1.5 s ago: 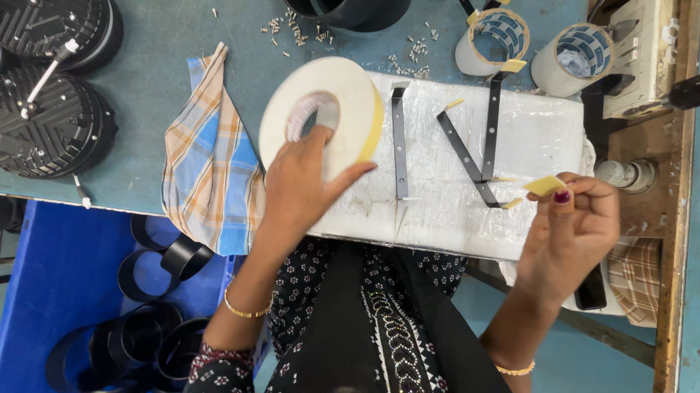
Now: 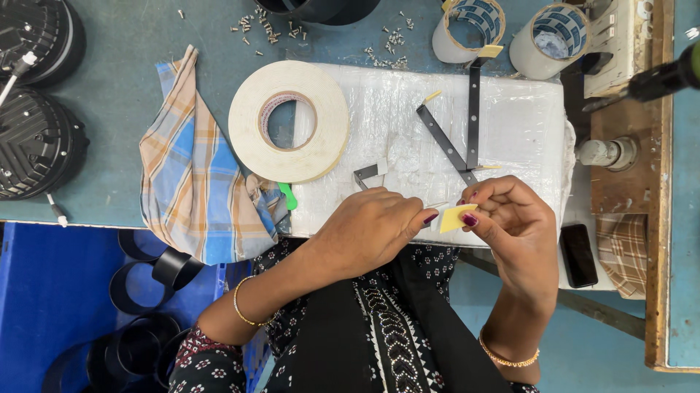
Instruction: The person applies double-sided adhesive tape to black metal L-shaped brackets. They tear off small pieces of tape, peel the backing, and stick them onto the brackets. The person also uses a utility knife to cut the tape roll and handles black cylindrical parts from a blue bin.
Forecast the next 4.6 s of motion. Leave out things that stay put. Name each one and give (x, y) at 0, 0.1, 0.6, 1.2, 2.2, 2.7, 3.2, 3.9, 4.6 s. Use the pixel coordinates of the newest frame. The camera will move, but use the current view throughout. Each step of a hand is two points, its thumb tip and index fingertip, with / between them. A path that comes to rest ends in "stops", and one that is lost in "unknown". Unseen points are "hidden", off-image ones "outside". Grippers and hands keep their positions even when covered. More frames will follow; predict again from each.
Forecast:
roll of double-sided foam tape: (289, 121) (289, 121) (289, 121) (289, 121) (299, 121) (335, 150) (261, 115) stops
black metal bracket: (392, 201) (392, 201) (387, 199) (394, 190) (386, 144) (386, 144) (386, 144) (391, 151) (376, 200)
yellow-backed tape piece: (456, 217) (455, 217) (461, 208) (460, 209) (420, 191) (420, 191) (420, 191) (416, 204) (362, 166)
yellow-backed tape piece: hidden hidden hidden hidden hidden (410, 192) (508, 169) (506, 175) (462, 197)
left hand: (429, 219)/(409, 224) (429, 220)/(410, 224) (441, 226)/(417, 227) (452, 228)/(424, 227) (342, 186)/(319, 137) (378, 225)/(357, 167) (321, 170)/(288, 124) (378, 98)/(378, 83) (420, 218)/(409, 179)
right hand: (469, 216)/(476, 199) (466, 217)/(474, 198) (458, 209)/(482, 187) (461, 213)/(469, 196) (421, 200)/(406, 163) (399, 200)/(409, 188) (516, 175)/(521, 171) (524, 181)/(528, 171) (483, 193)/(477, 186)

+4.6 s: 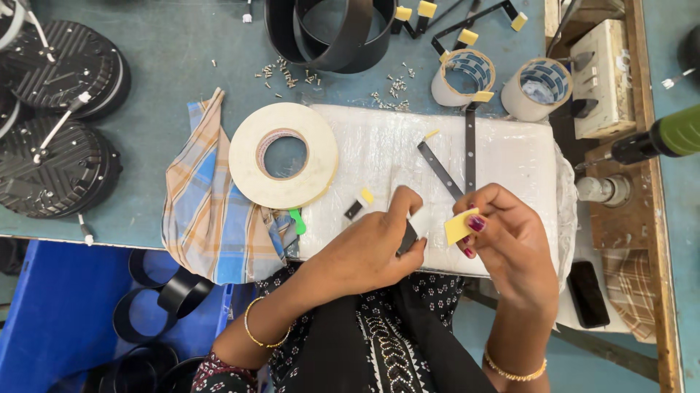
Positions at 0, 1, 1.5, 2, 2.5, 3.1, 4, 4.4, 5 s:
black metal bracket: (380, 227) (382, 239) (375, 231) (371, 225) (363, 223) (396, 143) hidden hidden hidden
yellow-backed tape piece: (367, 196) (373, 206) (350, 183) (349, 175) (344, 171) (446, 69) hidden hidden hidden
yellow-backed tape piece: (460, 226) (437, 232) (438, 219) (426, 228) (418, 235) (425, 207) hidden hidden hidden
yellow tape backing paper: (481, 97) (481, 97) (481, 97) (481, 97) (481, 97) (481, 97) (481, 97) (481, 97) (499, 104)
left hand: (421, 245)/(411, 208) (430, 264)/(420, 227) (434, 244)/(417, 218) (431, 257)/(412, 221) (427, 276)/(395, 219) (415, 213)/(412, 202) (491, 44)/outside (583, 315)/(602, 290) outside/(628, 389)
right hand: (479, 223)/(474, 216) (449, 224)/(451, 216) (438, 229)/(475, 208) (428, 239)/(432, 219) (421, 243)/(418, 230) (441, 226)/(442, 206) (400, 212)/(396, 202) (448, 218)/(457, 199) (489, 200)/(490, 192)

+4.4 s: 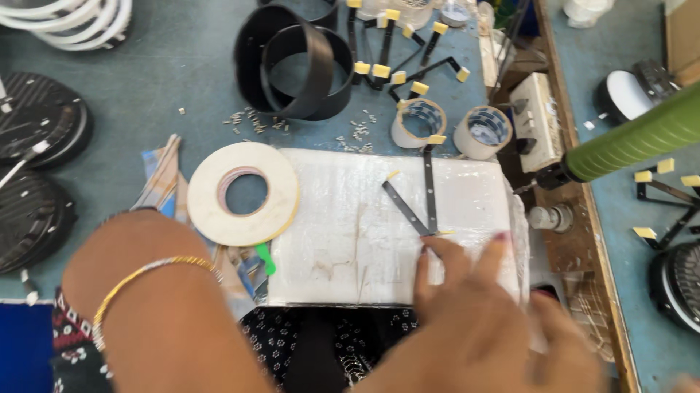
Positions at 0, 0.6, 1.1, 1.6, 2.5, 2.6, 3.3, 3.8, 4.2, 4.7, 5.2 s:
black metal bracket: (430, 189) (434, 194) (485, 173) (409, 253) (384, 264) (385, 262) (388, 262) (376, 267) (375, 274) (388, 274) (304, 232)
yellow tape backing paper: (435, 140) (449, 147) (523, 117) (451, 233) (444, 210) (443, 209) (442, 211) (468, 211) (457, 216) (450, 231) (441, 254)
left hand: (534, 340)/(546, 315) outside outside/(448, 387) (429, 286)/(431, 270) (413, 256)/(403, 280) (414, 256)/(402, 277) (418, 254)/(407, 275) (423, 271)/(417, 275) (420, 276)/(421, 281) (402, 267)/(413, 272) (274, 192)/(279, 236)
right hand: (414, 252)/(421, 233) (451, 233)/(451, 225) (506, 232)/(511, 225) (473, 237)/(477, 212) (463, 226)/(458, 217) (461, 221)/(461, 213) (456, 222)/(458, 218) (470, 208)/(467, 194) (470, 212)/(467, 211) (415, 235)/(411, 229) (440, 249)/(442, 249)

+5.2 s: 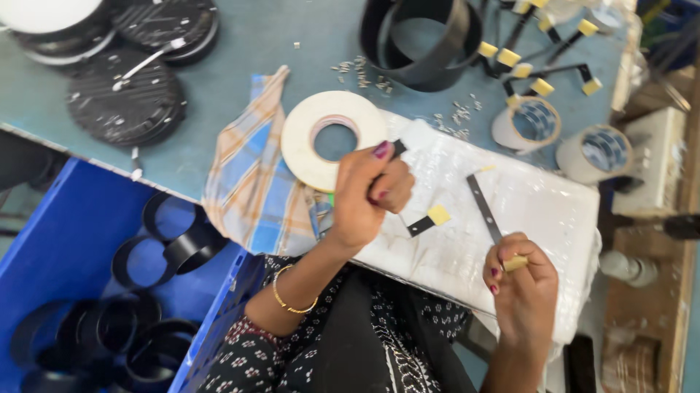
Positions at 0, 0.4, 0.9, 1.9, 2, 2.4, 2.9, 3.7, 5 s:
black metal bracket: (399, 196) (403, 209) (438, 221) (453, 237) (453, 238) (458, 237) (459, 240) (396, 241) (428, 230)
yellow tape backing paper: (515, 263) (497, 253) (460, 262) (457, 271) (457, 272) (453, 261) (466, 255) (489, 245) (473, 270)
left hand: (384, 150)/(372, 193) (397, 168)/(379, 210) (449, 201)/(439, 229) (474, 214)/(452, 248) (477, 218)/(453, 249) (478, 223)/(452, 247) (469, 233)/(458, 241) (407, 240)/(404, 254) (365, 295)/(375, 303)
right hand: (507, 259)/(511, 259) (479, 252)/(481, 269) (432, 250)/(437, 235) (439, 272)/(440, 255) (439, 273)/(439, 257) (443, 262)/(449, 253) (439, 259)/(443, 253) (462, 239)/(460, 238) (490, 298)/(480, 299)

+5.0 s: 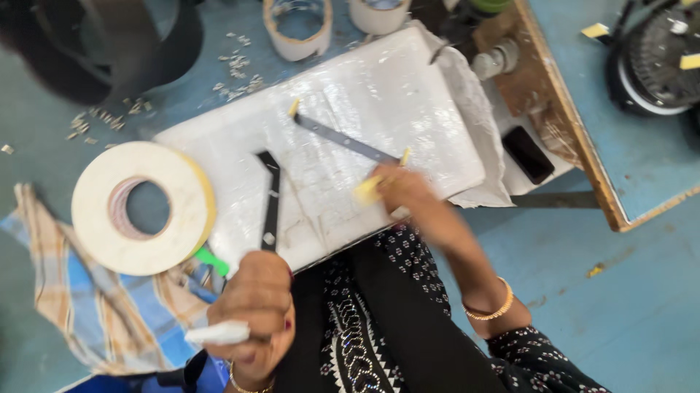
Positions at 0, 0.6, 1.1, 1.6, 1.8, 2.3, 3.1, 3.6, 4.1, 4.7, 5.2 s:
roll of double-sided foam tape: (143, 207) (143, 207) (143, 207) (149, 195) (151, 197) (204, 199) (137, 175) (131, 191) stops
black metal bracket: (270, 224) (254, 162) (245, 159) (255, 156) (255, 156) (255, 156) (255, 156) (250, 137) (240, 160) (272, 249) (280, 246)
yellow-backed tape piece: hidden hidden hidden hidden hidden hidden (359, 97) hidden hidden (349, 202) (340, 201)
left hand: (257, 342)/(292, 318) (296, 208)/(306, 208) (289, 210)/(296, 191) (223, 222)/(158, 197) (231, 214)/(180, 203) (285, 224)/(228, 197) (196, 171)/(154, 150) (297, 160)/(268, 125) (289, 167)/(294, 156) (289, 235)/(295, 253) (300, 234)/(301, 245)
right hand: (397, 198)/(393, 204) (447, 155)/(446, 160) (471, 154)/(463, 157) (548, 140)/(553, 122) (354, 155)/(347, 132) (277, 193)/(274, 174) (331, 84)/(328, 79) unknown

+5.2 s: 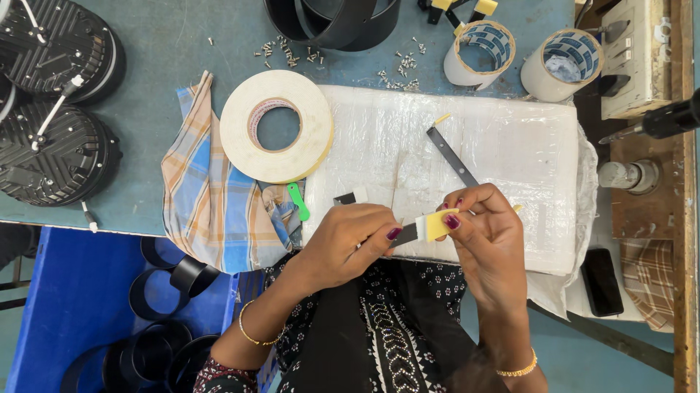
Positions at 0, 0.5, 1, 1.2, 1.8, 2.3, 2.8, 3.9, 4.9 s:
roll of double-sided foam tape: (277, 127) (277, 127) (277, 127) (277, 127) (298, 133) (348, 160) (256, 108) (257, 119) (257, 119)
black metal bracket: (375, 231) (362, 213) (364, 207) (377, 203) (378, 163) (378, 163) (378, 163) (374, 192) (382, 199)
yellow-backed tape piece: (440, 224) (443, 202) (437, 213) (443, 217) (398, 213) (398, 213) (398, 213) hidden (364, 164)
yellow-backed tape piece: hidden hidden hidden hidden hidden (399, 199) (522, 167) (466, 186) (455, 183)
left hand: (396, 231)/(385, 240) (415, 238)/(395, 236) (416, 245)/(399, 237) (416, 247)/(404, 225) (332, 187)/(304, 147) (387, 217)/(356, 168) (309, 153)/(272, 122) (412, 197)/(400, 172) (433, 218)/(421, 194)
right hand: (451, 219)/(461, 209) (433, 216)/(474, 185) (434, 219)/(435, 204) (440, 220)/(439, 209) (395, 206)/(400, 176) (396, 202)/(406, 196) (533, 167)/(530, 164) (489, 182)/(483, 178) (451, 194)/(480, 175)

